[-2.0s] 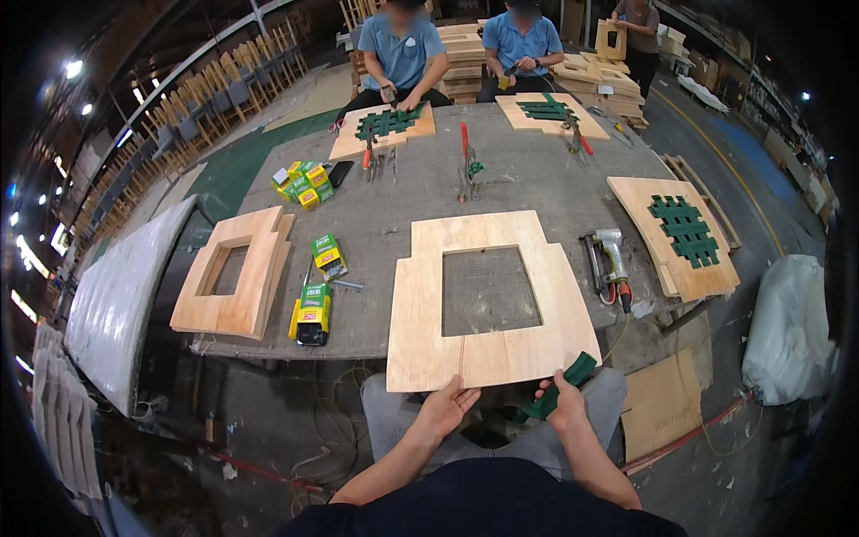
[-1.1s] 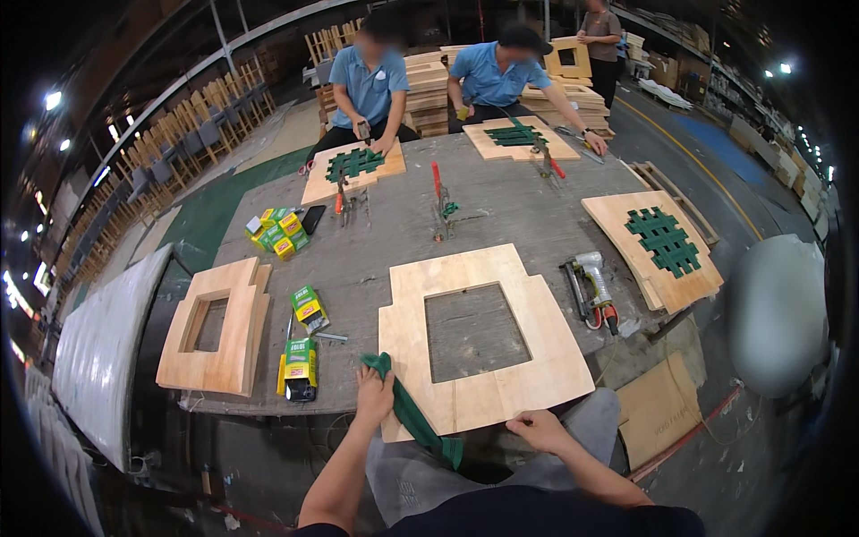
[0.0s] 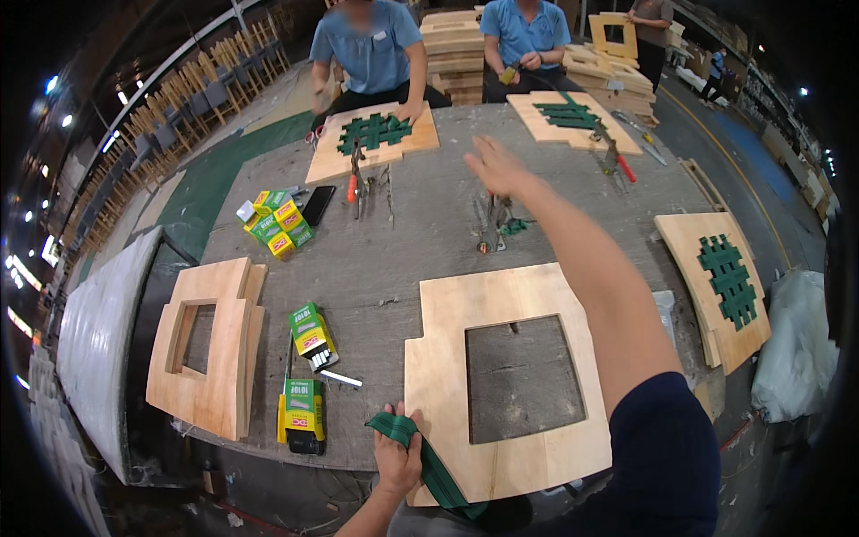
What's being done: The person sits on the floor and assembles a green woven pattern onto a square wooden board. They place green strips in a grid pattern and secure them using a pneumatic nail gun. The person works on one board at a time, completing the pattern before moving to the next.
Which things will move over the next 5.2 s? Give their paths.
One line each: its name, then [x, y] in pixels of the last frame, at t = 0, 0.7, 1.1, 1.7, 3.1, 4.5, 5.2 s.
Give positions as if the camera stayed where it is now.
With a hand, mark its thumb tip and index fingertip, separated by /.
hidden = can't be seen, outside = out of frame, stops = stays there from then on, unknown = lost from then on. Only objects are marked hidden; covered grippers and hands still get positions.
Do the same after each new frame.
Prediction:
green webbing strip: [427, 460] [421, 464] [425, 465] [441, 466] [531, 506] [496, 405] [498, 396]
red-handled toggle clamp: [493, 215] [502, 229] [487, 232] stops
left hand: [417, 435]/[416, 414] [415, 442]/[417, 421] [413, 432]/[409, 410] [443, 446]/[441, 427] [527, 486]/[528, 487] [479, 382]/[472, 362] [490, 345]/[478, 317]
right hand: [465, 155]/[472, 132] [482, 166]/[481, 163] [585, 432]/[583, 413] [586, 425]/[590, 407] [550, 495]/[552, 487] [477, 313]/[478, 313] [486, 300]/[485, 298]

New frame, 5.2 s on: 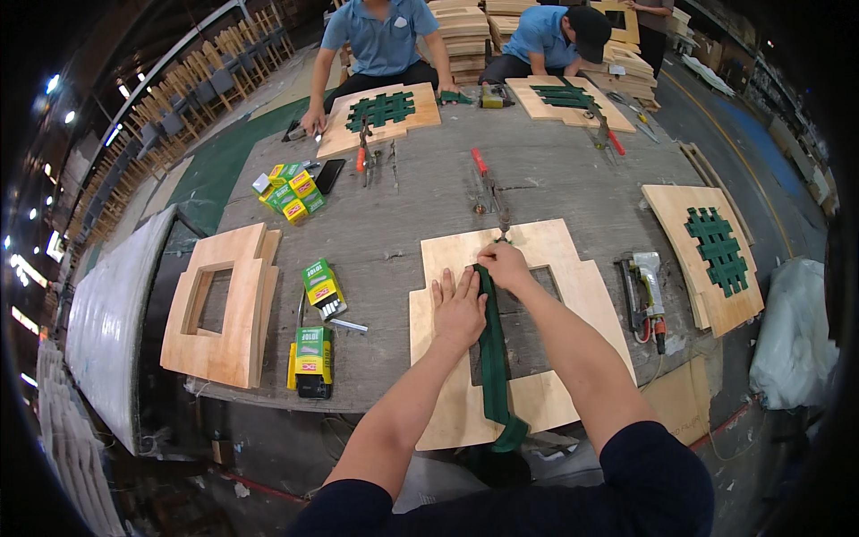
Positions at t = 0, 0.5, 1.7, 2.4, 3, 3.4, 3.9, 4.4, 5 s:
green webbing strip: [493, 346] [484, 345] [496, 347] [496, 347] [494, 346] [485, 345] [483, 353] [489, 369] [485, 360]
pneumatic nail gun: [644, 295] [633, 290] [499, 281] [487, 279] [494, 282] [528, 286] [595, 301] [601, 308] [601, 308]
left hand: [485, 295]/[474, 270] [475, 296]/[464, 272] [482, 297]/[471, 271] [476, 302]/[475, 294] [472, 300]/[473, 290] [471, 393]/[464, 382] [492, 390]/[487, 399] [512, 458]/[504, 475] [478, 433]/[492, 399]
right hand: [481, 256]/[481, 254] [632, 281]/[644, 282] [477, 260]/[484, 265] [468, 266]/[475, 270] [473, 272]/[483, 272] [513, 261]/[517, 265] [591, 276]/[597, 287] [499, 382]/[482, 394] [493, 414]/[484, 428]

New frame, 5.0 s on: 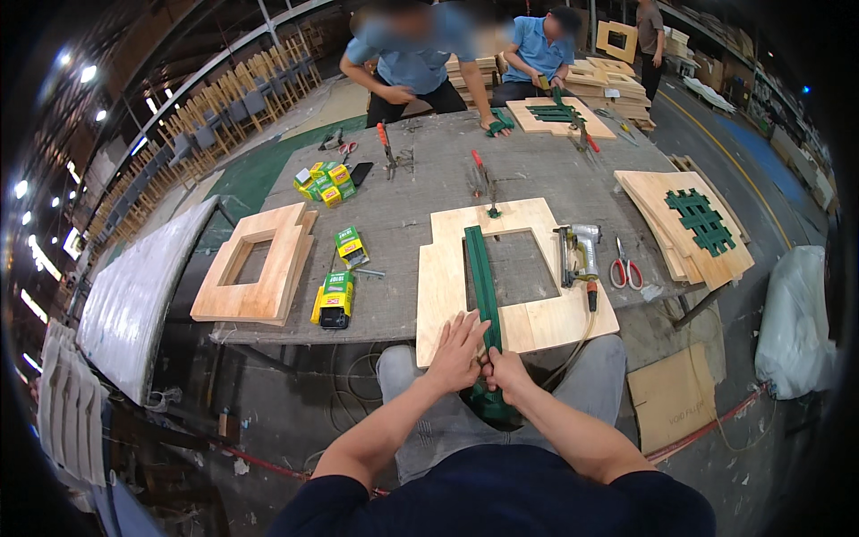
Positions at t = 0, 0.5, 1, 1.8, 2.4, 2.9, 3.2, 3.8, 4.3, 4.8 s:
pneumatic nail gun: [580, 254] [580, 254] [580, 254] [580, 254] [580, 254] [583, 261] [588, 257] [526, 337] [518, 341] [509, 343]
left hand: [476, 358]/[487, 320] [482, 365]/[504, 332] [481, 367]/[505, 341] [486, 377]/[477, 373] [498, 369]/[495, 365] [500, 371]/[496, 353] [501, 367]/[500, 349] [504, 366]/[504, 350] stops
right hand: [491, 347]/[482, 360] [495, 366]/[490, 383] [498, 374]/[493, 390] [484, 372]/[488, 385] [493, 386]/[497, 382] [580, 254]/[595, 260] [585, 249]/[595, 249] [515, 325]/[519, 329] [504, 334]/[509, 337] [494, 338]/[499, 342]

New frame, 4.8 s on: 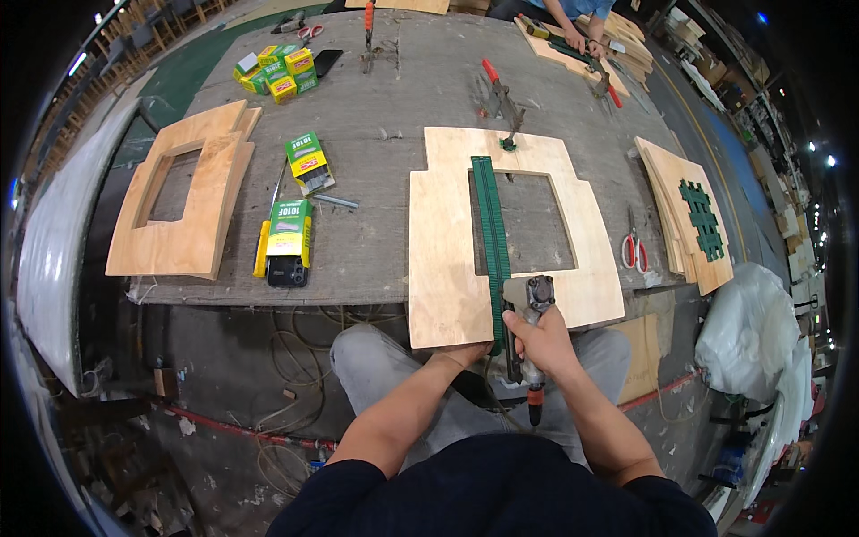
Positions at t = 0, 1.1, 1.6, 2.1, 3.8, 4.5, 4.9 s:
green webbing strip: [493, 239] [492, 225] [488, 223] [490, 216] [486, 224] [499, 222] [508, 224]
pneumatic nail gun: [530, 329] [562, 336] [547, 324] [534, 325] [671, 300] stops
red-handled scissors: [634, 246] [634, 246] [634, 246] [634, 246] [613, 245] [540, 288] [554, 266]
left hand: [493, 330]/[491, 318] [492, 231]/[497, 248] [488, 232]/[495, 249] [490, 233]/[496, 247] [467, 241]/[471, 263] [482, 239]/[486, 260] [477, 259]/[481, 284]
right hand: [506, 315]/[508, 317] [523, 305]/[527, 300] [512, 303]/[519, 297] [499, 303]/[502, 299] [600, 265]/[608, 241] [534, 306]/[531, 277] [547, 281]/[553, 251]

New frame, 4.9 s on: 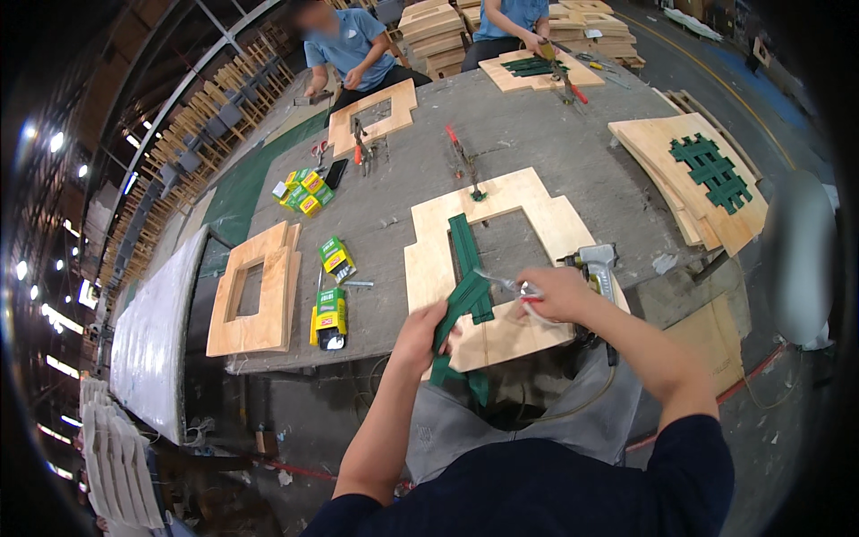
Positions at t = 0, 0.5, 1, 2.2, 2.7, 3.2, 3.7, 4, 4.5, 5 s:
green webbing strip: [447, 326] [465, 405] [465, 396] [513, 387] [479, 336] [425, 349] [558, 342] [532, 366] [454, 317] [525, 347]
pneumatic nail gun: [597, 279] [597, 279] [597, 263] [596, 252] stops
red-handled scissors: [518, 289] [640, 237] stops
left hand: [446, 301]/[457, 320] [448, 362]/[466, 369] [440, 356]/[451, 361] [472, 397]/[486, 391] [451, 313]/[462, 297] [299, 298]/[304, 284] [449, 411]/[448, 400] [507, 346]/[537, 345] [388, 213]/[401, 210] [532, 369]/[543, 365]
right hand: [528, 304]/[530, 274] [627, 257]/[636, 255] [600, 264]/[612, 255] [523, 380]/[502, 384] [507, 399]/[501, 387] [518, 413]/[500, 394] [599, 303]/[595, 283] [539, 368]/[544, 346] [523, 416]/[523, 406] [525, 310]/[516, 312]

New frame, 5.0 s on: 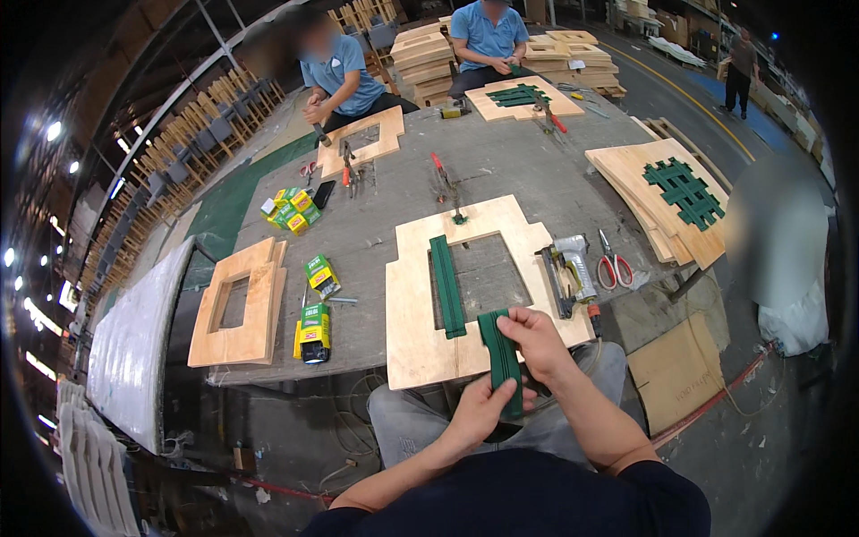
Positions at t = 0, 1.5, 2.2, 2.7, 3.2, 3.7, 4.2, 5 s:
green webbing strip: [502, 357] [517, 368] [519, 303] stops
pneumatic nail gun: [568, 273] [568, 273] [568, 273] [568, 273] [568, 273] [574, 279] [537, 229] [504, 227]
left hand: [509, 378]/[519, 375] [512, 353]/[510, 344] [493, 302]/[488, 284] [492, 257]/[486, 241] unknown
right hand: [502, 322]/[493, 325] [528, 346]/[531, 342] [506, 242]/[506, 240] [490, 229]/[491, 228] [517, 212]/[517, 216] [572, 276]/[582, 274] [526, 213]/[536, 219] [489, 224]/[499, 224]

